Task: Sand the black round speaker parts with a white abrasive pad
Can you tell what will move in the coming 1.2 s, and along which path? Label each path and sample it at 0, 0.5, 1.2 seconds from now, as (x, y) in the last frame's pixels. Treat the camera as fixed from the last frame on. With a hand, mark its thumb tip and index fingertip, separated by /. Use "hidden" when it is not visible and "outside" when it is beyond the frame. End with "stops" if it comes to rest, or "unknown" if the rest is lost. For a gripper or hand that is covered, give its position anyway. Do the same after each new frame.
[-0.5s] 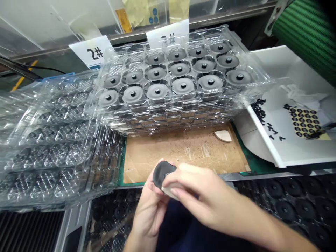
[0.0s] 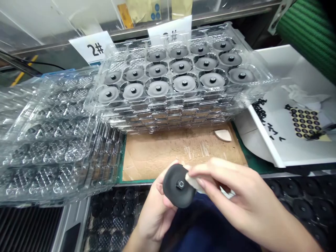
black round speaker part: (179, 185) (185, 205) (170, 162)
white abrasive pad: (195, 183) (194, 168) (194, 159)
left hand: (174, 204)/(178, 166) (176, 194)/(184, 170) (162, 168)/(167, 150)
right hand: (200, 179)/(189, 178) (183, 185)/(166, 192) (193, 160)/(190, 157)

